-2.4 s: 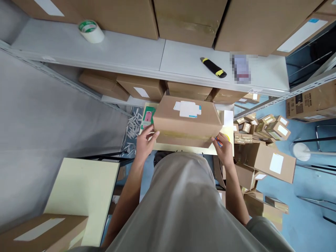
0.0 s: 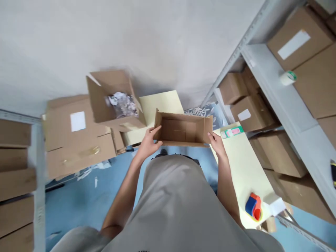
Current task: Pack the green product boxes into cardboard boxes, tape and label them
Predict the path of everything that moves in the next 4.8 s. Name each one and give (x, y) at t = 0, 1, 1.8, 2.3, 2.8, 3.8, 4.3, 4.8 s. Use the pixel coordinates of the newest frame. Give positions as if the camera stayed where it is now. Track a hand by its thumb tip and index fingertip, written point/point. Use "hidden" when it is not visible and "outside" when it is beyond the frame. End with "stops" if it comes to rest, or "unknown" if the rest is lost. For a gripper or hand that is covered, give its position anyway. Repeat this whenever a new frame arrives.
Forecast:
long brown cardboard box: (184, 130) (166, 117) (154, 107) (154, 107) (157, 110) (263, 171) (262, 164) (271, 166)
clear bubble wrap piece: (127, 107) (122, 109) (150, 98) (155, 114) (158, 117) (242, 158) (246, 157) (246, 157)
left hand: (160, 141)/(161, 125) (126, 103)/(125, 102) (137, 98)/(140, 79) (139, 113)/(143, 104) (133, 123)/(134, 127) (234, 146)/(231, 148) (240, 135)/(236, 133) (239, 138)/(235, 134)
right hand: (208, 132)/(209, 138) (188, 113)/(189, 120) (160, 96)/(160, 95) (173, 115)/(174, 104) (186, 117)/(187, 118) (271, 199)/(263, 199) (275, 190)/(267, 191) (284, 192)/(276, 189)

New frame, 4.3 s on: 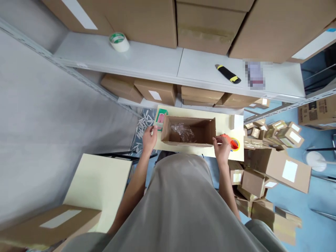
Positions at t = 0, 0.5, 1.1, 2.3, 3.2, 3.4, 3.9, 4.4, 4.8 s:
long brown cardboard box: (189, 131) (190, 131) (191, 131) (182, 138) (57, 226) (75, 208) (74, 210) (72, 213) (73, 209)
green product box: (161, 118) (161, 117) (178, 127) (178, 138) (96, 202) (94, 203) stops
clear bubble wrap piece: (182, 132) (182, 132) hidden (173, 131) (87, 200) stops
left hand: (158, 128)/(156, 127) (165, 124)/(162, 124) (163, 135)/(164, 119) (152, 145)/(154, 145) outside/(57, 251) outside (50, 250)/(53, 247) unknown
right hand: (215, 136)/(215, 139) (215, 136)/(212, 137) (198, 134)/(201, 119) (211, 139)/(211, 140) (92, 180)/(99, 176) (88, 180)/(95, 176) (87, 181)/(97, 176) (89, 181)/(97, 177) (90, 180)/(98, 175)

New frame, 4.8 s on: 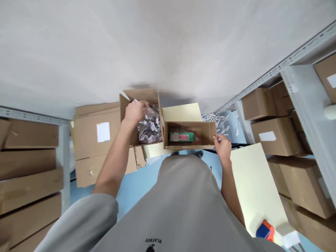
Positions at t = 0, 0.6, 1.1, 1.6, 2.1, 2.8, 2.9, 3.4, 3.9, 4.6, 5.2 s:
long brown cardboard box: (190, 135) (197, 138) (197, 138) (197, 138) (197, 138) (197, 138) (197, 138) (202, 142) (247, 169) (323, 225) (318, 224)
green product box: (182, 137) (182, 137) (182, 137) (182, 137) (182, 137) (182, 137) (182, 137) (184, 139) (212, 157) (270, 191) (278, 196)
clear bubble wrap piece: (149, 114) (166, 134) (189, 144) (194, 143) (196, 138) (188, 134) (189, 136) (190, 140) (221, 161) (278, 198) (281, 201)
left hand: (145, 110)/(147, 107) (153, 132)/(145, 131) (180, 136)/(173, 137) (193, 151)/(193, 133) (174, 135)/(170, 133) (167, 136)/(168, 125) (167, 137)/(168, 126) (174, 140)/(174, 130) (203, 146)/(205, 137) (269, 176)/(274, 171) (263, 188)/(273, 183)
right hand: (215, 137)/(214, 137) (180, 140)/(182, 125) (202, 141)/(201, 141) (202, 141)/(201, 142) (222, 135)/(221, 137) (209, 137)/(207, 135) (210, 137)/(209, 133) (222, 147)/(220, 148) (254, 189)/(247, 190) (304, 236)/(292, 232) (309, 216)/(306, 212)

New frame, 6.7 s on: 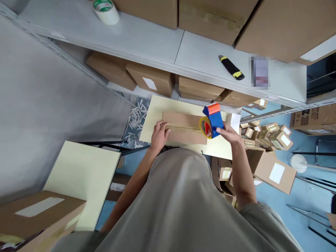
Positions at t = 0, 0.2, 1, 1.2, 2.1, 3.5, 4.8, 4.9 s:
long brown cardboard box: (184, 128) (183, 130) (180, 127) (180, 127) (180, 128) (186, 128) (178, 119) (178, 120)
orange and blue tape dispenser: (212, 121) (187, 124) (182, 127) (184, 126) (184, 127) (229, 132) (220, 138) (220, 138)
left hand: (169, 130)/(170, 125) (168, 129)/(170, 126) (170, 124)/(171, 126) (159, 122)/(159, 124) (161, 121)/(166, 112) (177, 124)/(175, 115) (162, 128)/(155, 126) (162, 131)/(155, 129)
right hand: (213, 130)/(211, 130) (190, 134)/(191, 130) (181, 133)/(188, 134) (182, 132)/(189, 133) (179, 131)/(190, 135) (213, 134)/(219, 133) (195, 139)/(194, 134) (196, 142)/(194, 137)

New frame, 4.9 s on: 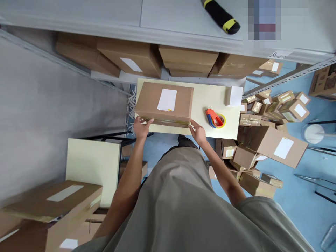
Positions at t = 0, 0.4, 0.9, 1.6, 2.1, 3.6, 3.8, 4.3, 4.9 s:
orange and blue tape dispenser: (215, 118) (214, 119) (202, 154) (213, 171) (213, 165) (206, 129) (217, 122) (204, 93) (216, 89)
left hand: (152, 118)/(145, 117) (159, 138)/(158, 136) (200, 155)/(199, 152) (202, 159)/(201, 157) (198, 152)/(197, 152) (176, 116)/(168, 115) (176, 116)/(167, 115) (175, 114)/(165, 114) (172, 117)/(162, 113)
right hand: (189, 126)/(187, 120) (210, 124)/(215, 119) (201, 154)/(199, 150) (216, 173)/(213, 165) (217, 166)/(218, 162) (204, 137)/(205, 135) (215, 130)/(214, 126) (200, 103)/(200, 97) (211, 96)/(214, 96)

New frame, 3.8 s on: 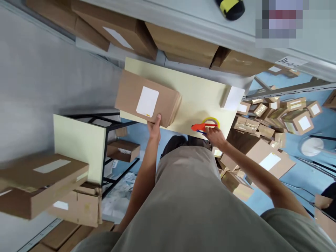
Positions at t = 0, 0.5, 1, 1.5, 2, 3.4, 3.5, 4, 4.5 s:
long brown cardboard box: (148, 99) (148, 99) (145, 94) (144, 92) (145, 84) (142, 78) (143, 78) (146, 81) (140, 84)
orange and blue tape dispenser: (205, 127) (197, 91) (211, 90) (176, 103) (166, 112) (176, 112) (177, 112) (193, 95) (185, 103)
left hand: (159, 113)/(152, 109) (158, 112)/(150, 107) (155, 114)/(147, 106) (136, 108)/(130, 92) (173, 85)/(153, 66) (170, 94)/(162, 82) (169, 98)/(162, 86) (170, 108)/(167, 96) (170, 109)/(169, 97)
right hand: (202, 133)/(203, 129) (193, 101)/(195, 93) (206, 97)/(210, 95) (179, 108)/(177, 104) (160, 119)/(155, 114) unknown

